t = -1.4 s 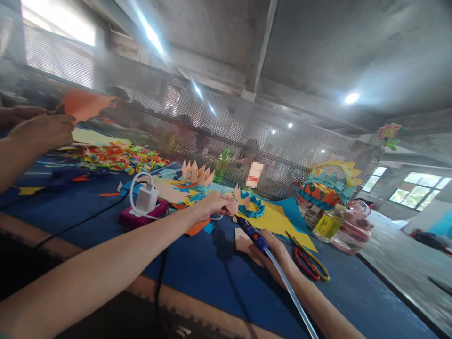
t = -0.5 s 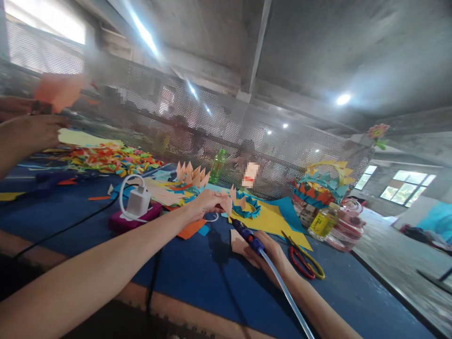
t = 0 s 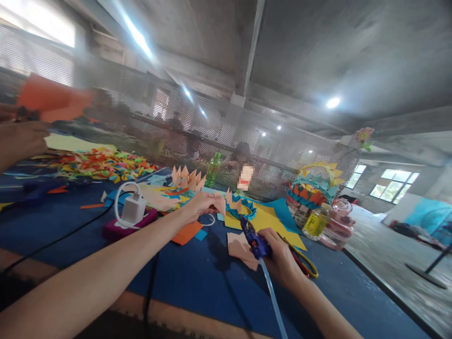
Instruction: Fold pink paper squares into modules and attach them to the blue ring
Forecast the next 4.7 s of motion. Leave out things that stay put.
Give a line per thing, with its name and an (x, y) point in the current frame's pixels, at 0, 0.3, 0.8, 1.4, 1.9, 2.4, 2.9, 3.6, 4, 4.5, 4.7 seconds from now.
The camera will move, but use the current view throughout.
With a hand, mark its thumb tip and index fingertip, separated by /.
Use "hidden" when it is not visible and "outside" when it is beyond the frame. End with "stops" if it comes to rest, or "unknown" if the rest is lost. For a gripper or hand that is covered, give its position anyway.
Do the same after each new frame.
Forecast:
blue hot glue gun: (254, 239) (318, 257) (375, 289) (381, 295) (385, 299) stops
blue origami ring: (241, 208) (241, 208) (241, 208) (241, 208) (239, 205) (248, 241) (253, 272) (261, 282) (259, 282) (256, 282) (254, 278)
folded pink paper module: (220, 205) (221, 204) (223, 204) (222, 202) (219, 195) (216, 181) (258, 274) (258, 296) (259, 300) stops
left hand: (226, 201)/(223, 202) (226, 200)/(225, 202) (223, 200)/(226, 202) (227, 198)/(225, 200) (221, 191)/(221, 192) (217, 175)/(221, 179) (267, 275)/(269, 285) (267, 295)/(265, 310) (271, 302)/(265, 323) (265, 300)/(264, 320) (264, 303)/(262, 321)
right hand: (258, 250)/(256, 242) (319, 266)/(314, 252) (379, 299)/(374, 291) (284, 233)/(281, 224) (238, 215)/(240, 208) (249, 268)/(244, 268) outside/(238, 315) outside outside outside outside/(249, 335)

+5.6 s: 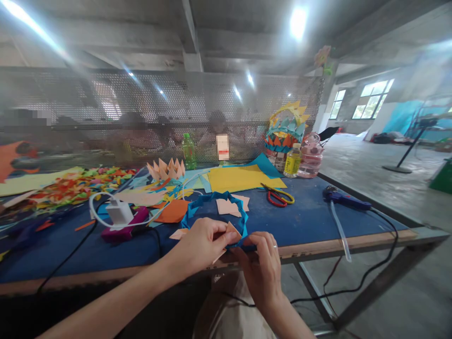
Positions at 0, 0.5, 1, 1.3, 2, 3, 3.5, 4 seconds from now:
blue origami ring: (217, 220) (218, 219) (220, 218) (221, 221) (219, 223) (205, 245) (210, 242) (214, 241)
folded pink paper module: (232, 234) (233, 231) (233, 228) (233, 230) (233, 226) (214, 236) (218, 237) (223, 235)
left hand: (240, 234)/(239, 246) (243, 232)/(238, 248) (242, 217)/(239, 235) (237, 208)/(242, 224) (211, 265)/(218, 250) (208, 254)/(202, 254) (211, 253)/(203, 251) (214, 252)/(207, 254)
right hand: (238, 244)/(245, 247) (238, 239)/(247, 241) (237, 240)/(242, 225) (234, 238)/(236, 223) (235, 237)/(230, 201) (210, 251)/(214, 215) (210, 252)/(214, 224) (215, 240)/(223, 216)

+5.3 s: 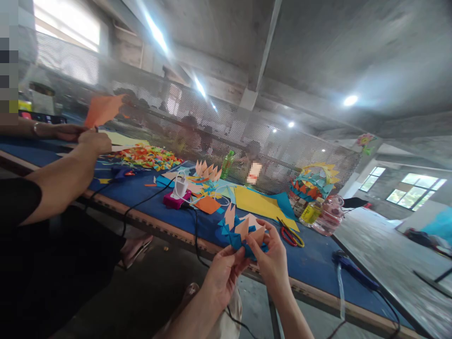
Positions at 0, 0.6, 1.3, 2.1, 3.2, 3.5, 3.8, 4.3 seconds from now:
blue origami ring: (242, 235) (236, 239) (253, 238) (253, 190) (264, 192) stops
folded pink paper module: (256, 236) (244, 235) (247, 230) (247, 181) (258, 189) stops
pink paper square: hidden hidden hidden (252, 218) (258, 224) (258, 223) (259, 221) (249, 205)
left hand: (245, 250)/(245, 241) (240, 245)/(238, 240) (235, 236)/(236, 232) (241, 228)/(245, 225) (254, 227)/(250, 221) (254, 227)/(250, 222) (253, 225)/(251, 219) (249, 204)/(245, 202)
right hand: (248, 235)/(257, 222) (268, 249)/(263, 245) (270, 256)/(262, 250) (264, 205)/(259, 202) (266, 211)/(262, 206) (265, 211)/(261, 207) (264, 208)/(260, 206) (255, 203)/(256, 209)

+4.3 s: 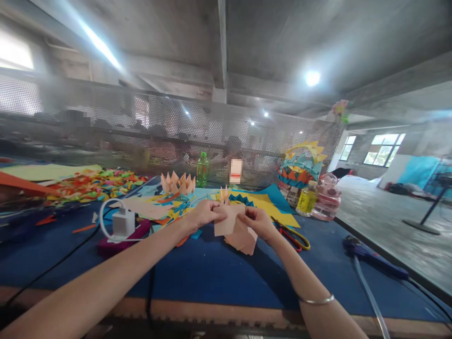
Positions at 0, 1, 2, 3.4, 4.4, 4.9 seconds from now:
right hand: (236, 215)/(241, 221) (232, 216)/(235, 219) (235, 210)/(237, 206) (234, 212)/(239, 224) (225, 219)/(233, 225) (224, 221)/(228, 229)

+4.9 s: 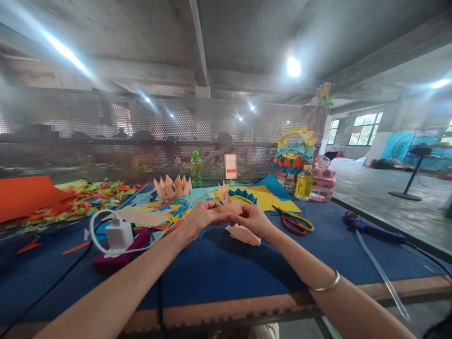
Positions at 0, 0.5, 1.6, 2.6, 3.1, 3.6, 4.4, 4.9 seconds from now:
pink paper square: (230, 210) (231, 210) (227, 205) (227, 205) (227, 205) (227, 209) (224, 219) (248, 245)
left hand: (234, 215)/(226, 213) (231, 220)/(226, 213) (222, 218)/(216, 209) (215, 215)/(214, 210) (216, 216)/(213, 211) unknown
right hand: (226, 216)/(232, 224) (227, 216)/(232, 221) (233, 209)/(238, 215) (243, 208)/(242, 214) (245, 209)/(242, 215) (248, 209)/(242, 213) (231, 220)/(223, 212) (261, 248)/(256, 257)

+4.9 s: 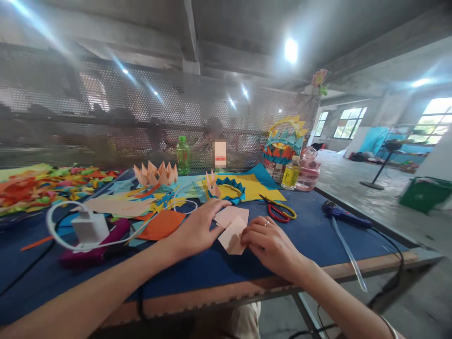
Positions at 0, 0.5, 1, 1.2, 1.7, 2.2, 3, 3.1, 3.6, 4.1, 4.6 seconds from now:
left hand: (226, 228)/(232, 210) (234, 268)/(240, 263) (232, 264)/(236, 265) (230, 262)/(235, 263) (232, 265)/(236, 259) (233, 267)/(233, 263) (217, 236)/(231, 242) (219, 238)/(229, 246) (231, 247)/(233, 255) (229, 248)/(227, 252) (236, 247)/(233, 251)
right hand: (246, 238)/(241, 246) (249, 252)/(243, 251) (241, 243)/(243, 248) (241, 242)/(243, 248) (243, 245)/(244, 248) (249, 241)/(245, 239) (253, 243)/(244, 247) (253, 244)/(244, 249) (248, 253)/(232, 265) (251, 259)/(233, 272) (250, 261)/(236, 275)

